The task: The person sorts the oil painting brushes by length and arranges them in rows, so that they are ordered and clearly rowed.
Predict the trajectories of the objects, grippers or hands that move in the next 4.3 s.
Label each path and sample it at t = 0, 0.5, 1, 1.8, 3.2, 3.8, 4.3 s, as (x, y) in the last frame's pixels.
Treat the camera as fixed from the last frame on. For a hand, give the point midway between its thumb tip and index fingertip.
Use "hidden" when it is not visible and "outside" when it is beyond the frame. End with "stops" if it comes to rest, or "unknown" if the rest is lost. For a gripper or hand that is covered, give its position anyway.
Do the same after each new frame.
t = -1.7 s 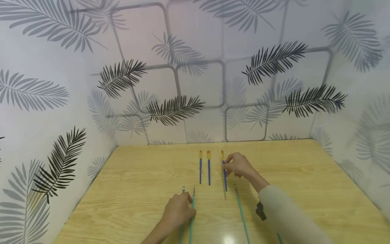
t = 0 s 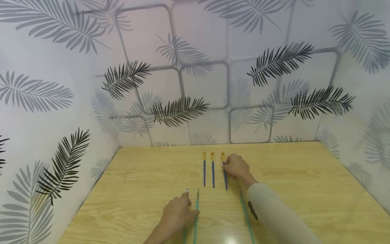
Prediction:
left hand: (196, 202) (197, 201) (200, 194) (210, 188) (226, 191) (236, 196) (238, 200)
right hand: (223, 164) (222, 163) (226, 160) (227, 161) (247, 171) (260, 175) (270, 183)

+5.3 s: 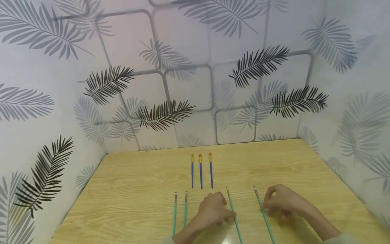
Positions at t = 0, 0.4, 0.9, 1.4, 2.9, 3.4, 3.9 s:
long teal fine-tipped paintbrush: (235, 216) (235, 215) (233, 215) (229, 216) (202, 217) (196, 221) (198, 222)
long teal paintbrush: (264, 216) (265, 215) (266, 215) (266, 215) (226, 213) (215, 221) (213, 221)
left hand: (228, 204) (230, 206) (227, 207) (225, 209) (202, 204) (197, 211) (197, 215)
right hand: (259, 197) (259, 203) (259, 203) (260, 203) (222, 199) (214, 207) (211, 209)

